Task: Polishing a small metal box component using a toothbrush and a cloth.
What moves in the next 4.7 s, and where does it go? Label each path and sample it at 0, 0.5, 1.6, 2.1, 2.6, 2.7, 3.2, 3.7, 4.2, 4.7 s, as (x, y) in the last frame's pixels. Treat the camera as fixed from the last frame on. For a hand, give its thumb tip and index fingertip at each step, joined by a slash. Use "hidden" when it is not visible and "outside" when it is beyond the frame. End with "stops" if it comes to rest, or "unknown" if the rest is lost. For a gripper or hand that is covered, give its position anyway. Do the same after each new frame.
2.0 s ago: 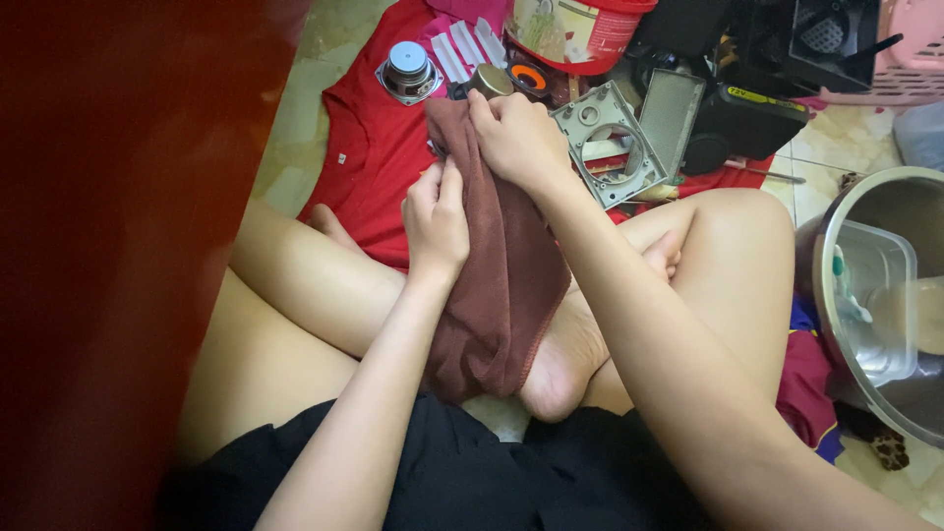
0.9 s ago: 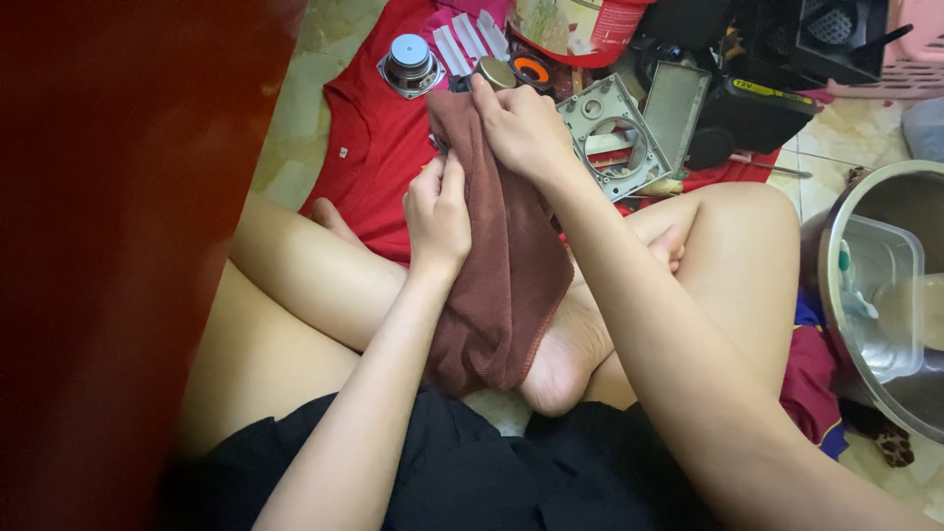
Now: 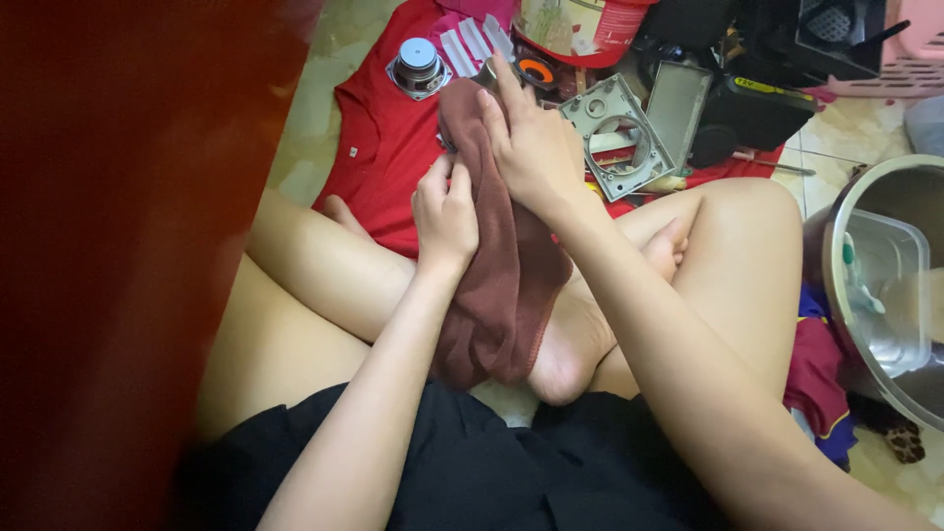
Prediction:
brown cloth: (501, 254) (498, 258) (501, 262) (500, 254) (495, 249) (497, 249) (532, 205) (493, 265) (483, 254) (487, 253)
left hand: (460, 167)/(472, 165) (469, 193)/(473, 211) (517, 148)/(504, 127) (495, 150)/(487, 133) (478, 150)/(471, 133) (479, 150)/(474, 133) (513, 171)/(511, 129) (453, 184)/(439, 175) (453, 171)/(462, 194) (446, 173)/(462, 184)
right hand: (485, 105)/(499, 54) (484, 106)/(498, 50) (508, 118)/(509, 98) (502, 118)/(493, 125) (538, 139)/(512, 156) (529, 147)/(511, 156) (563, 130)/(563, 151) (455, 193)/(481, 115) (467, 169)/(472, 125) (483, 171)/(484, 127)

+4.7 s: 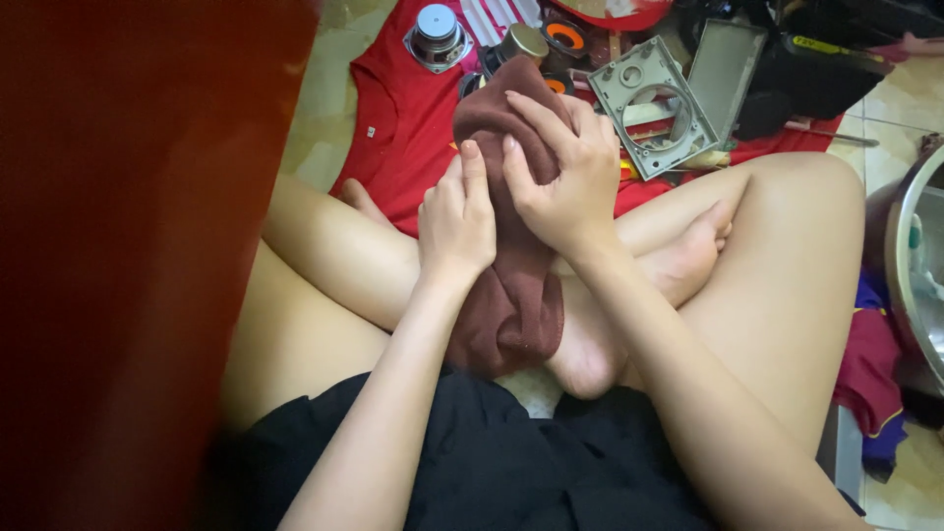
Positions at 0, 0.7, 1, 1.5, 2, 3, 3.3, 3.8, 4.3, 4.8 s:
brown cloth: (513, 236) (545, 215) (526, 209) (607, 203) (618, 208) (550, 206) (555, 206) (601, 180) (599, 227) (634, 171)
grey open box housing: hidden hidden hidden (493, 142) (494, 156) (494, 179) (494, 176) (517, 184) (488, 145) (462, 138)
left hand: (471, 153)/(489, 164) (533, 164)/(530, 152) (502, 129)/(498, 129) (622, 103)/(602, 135) (629, 60)/(622, 49) (497, 183)/(508, 181) (505, 194)/(507, 188) (521, 193)/(517, 182) (480, 173)/(469, 177) (451, 169)/(458, 168)
right hand: (510, 150)/(511, 102) (624, 99)/(598, 72) (572, 108)/(558, 74) (661, 90)/(616, 80) (646, 121)/(608, 110) (573, 114)/(555, 88) (588, 114)/(573, 108) (638, 112)/(616, 125) (719, 101)/(680, 104) (738, 87)/(713, 66)

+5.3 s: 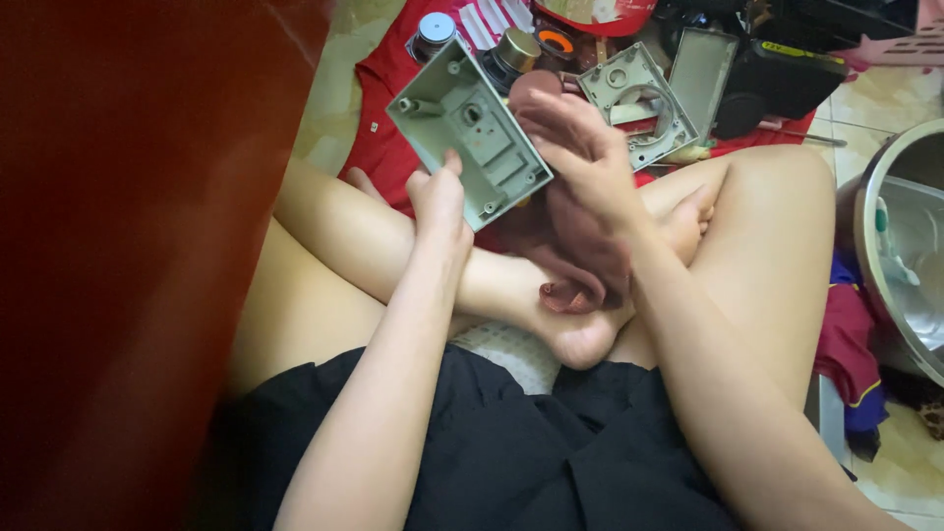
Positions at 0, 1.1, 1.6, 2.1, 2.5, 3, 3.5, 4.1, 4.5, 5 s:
brown cloth: (575, 229) (599, 264) (594, 260) (600, 261) (583, 241) (569, 212) (585, 215) (594, 192) (672, 192) (679, 196)
grey open box housing: (469, 133) (518, 149) (513, 145) (519, 145) (494, 131) (436, 122) (456, 121) (484, 115) (553, 157) (565, 161)
left hand: (447, 155)/(454, 152) (512, 153)/(476, 122) (496, 166)/(480, 160) (484, 170)/(487, 167) (467, 145)/(469, 145) (442, 155)/(441, 149) (461, 145)/(452, 147) (478, 145)/(473, 144) (521, 175)/(521, 174) (542, 182)/(530, 186)
right hand: (544, 142)/(537, 94) (584, 134)/(568, 120) (566, 110)/(569, 99) (576, 112)/(555, 118) (591, 91)/(542, 102) (568, 150)/(547, 152) (572, 176)/(551, 118) (636, 122)/(603, 105) (717, 117)/(678, 123) (700, 94)/(674, 106)

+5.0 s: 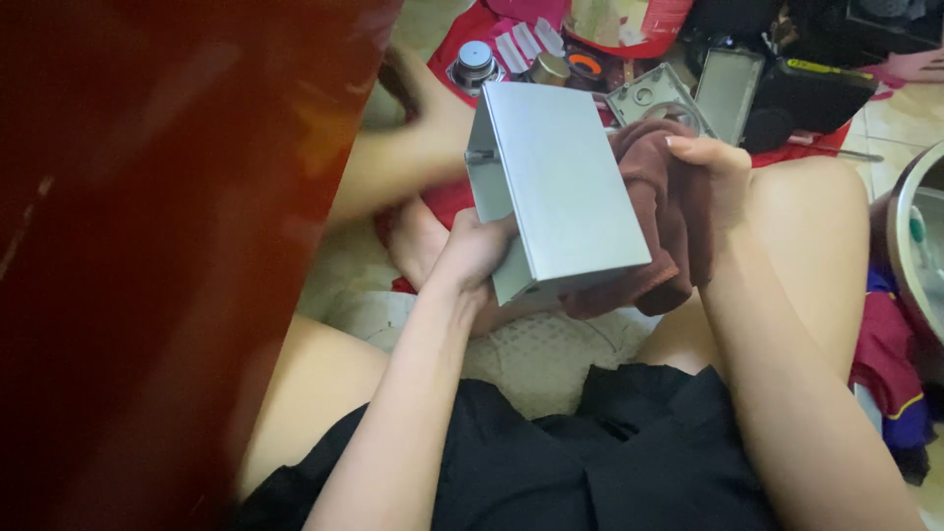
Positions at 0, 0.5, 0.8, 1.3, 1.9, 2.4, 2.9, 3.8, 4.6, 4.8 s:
brown cloth: (664, 221) (647, 219) (652, 225) (647, 227) (680, 257) (675, 230) (675, 230) (675, 230) (675, 230) (625, 269)
grey open box housing: (555, 189) (538, 195) (532, 171) (521, 183) (555, 211) (540, 221) (534, 219) (491, 225) (516, 201) (508, 149)
left hand: (532, 210)/(522, 214) (524, 225)/(513, 224) (528, 223)/(512, 219) (504, 213)/(487, 210) (519, 231)/(524, 228) (526, 231)/(502, 231) (530, 225)/(504, 229) (481, 241)/(478, 241) (490, 235)/(499, 225) (483, 238)/(491, 225)
right hand: (671, 127)/(647, 139) (653, 135)/(636, 145) (641, 147)/(631, 159) (663, 166)/(634, 159) (741, 224)/(764, 209) (616, 360)/(629, 355) (610, 288)/(633, 288) (556, 309)/(583, 314) (645, 171)/(639, 164) (636, 182)/(608, 155)

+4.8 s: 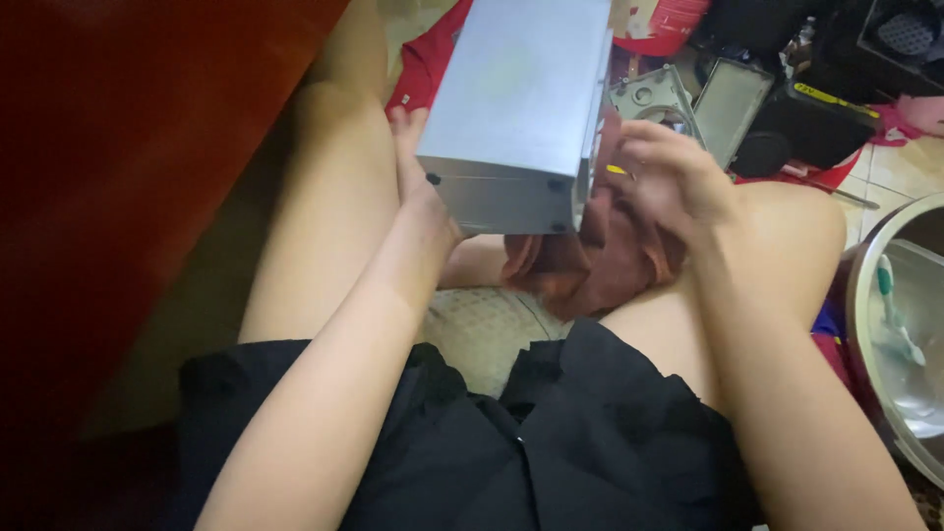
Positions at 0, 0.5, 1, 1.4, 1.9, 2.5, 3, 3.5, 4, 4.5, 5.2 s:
brown cloth: (605, 251) (605, 248) (635, 217) (592, 225) (603, 200) (643, 188) (594, 292) (567, 299) (567, 299) (546, 290) (532, 286)
grey open box housing: (513, 111) (485, 134) (463, 189) (428, 146) (416, 120) (404, 112) (521, 205) (500, 231) (504, 232) (467, 147) (441, 147)
left hand: (471, 197)/(483, 188) (441, 197)/(451, 190) (422, 210)/(428, 204) (419, 224)/(424, 218) (412, 229)/(416, 224) (473, 213)/(470, 212) (495, 208)/(490, 207) (485, 212)/(479, 209) (488, 197)/(479, 152) (431, 131)/(430, 109) (400, 131)/(378, 115)
right hand: (634, 162)/(612, 130) (607, 202)/(595, 180) (777, 108)/(759, 151) (602, 174)/(590, 153) (682, 211)/(632, 152) (749, 113)/(698, 48) (634, 257)/(642, 204) (631, 282)/(651, 225) (596, 155)/(601, 147) (579, 184)/(574, 182) (570, 184)/(566, 181)

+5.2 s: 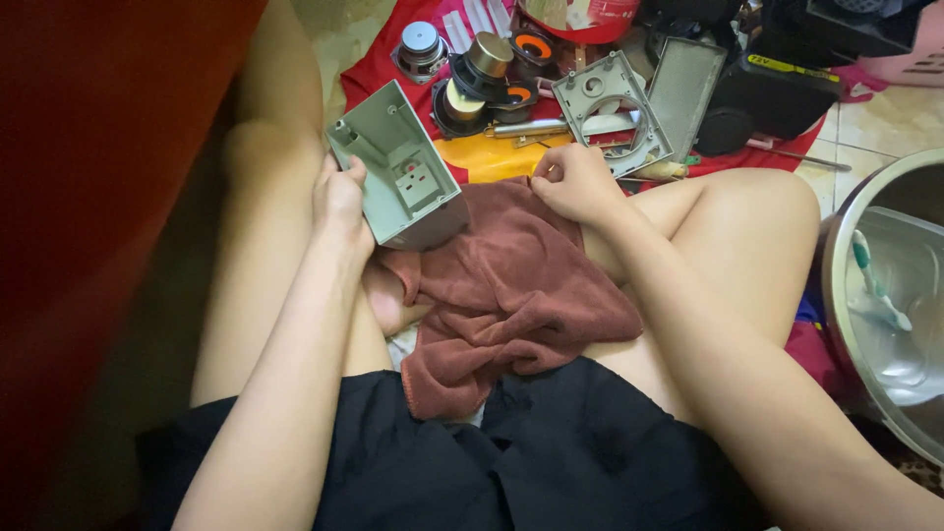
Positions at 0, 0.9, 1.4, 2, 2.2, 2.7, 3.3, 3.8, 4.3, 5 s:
brown cloth: (509, 295) (493, 271) stops
grey open box housing: (398, 165) (408, 168) (418, 168) (418, 158) stops
grey faceplate with round hole: (612, 115) (612, 115) (612, 115) (612, 115) (612, 115) (612, 115) (610, 106) (610, 105) (630, 89) (781, 61)
left hand: (356, 151)/(334, 135) (390, 160)/(336, 163) (402, 165)/(347, 165) (436, 139)/(364, 75) (551, 196)/(537, 132) (581, 243)/(578, 209) (567, 243)/(574, 208) (567, 242)/(574, 207) (578, 252)/(580, 214) (611, 212)/(597, 182)
right hand: (540, 185)/(536, 181) (559, 156)/(556, 149) (641, 129)/(634, 123) (691, 127)/(694, 120) (670, 127)/(675, 126) (611, 143)/(657, 107) (575, 182)/(659, 96) (591, 179)/(666, 95) (638, 157)/(711, 98) (745, 162)/(829, 131)

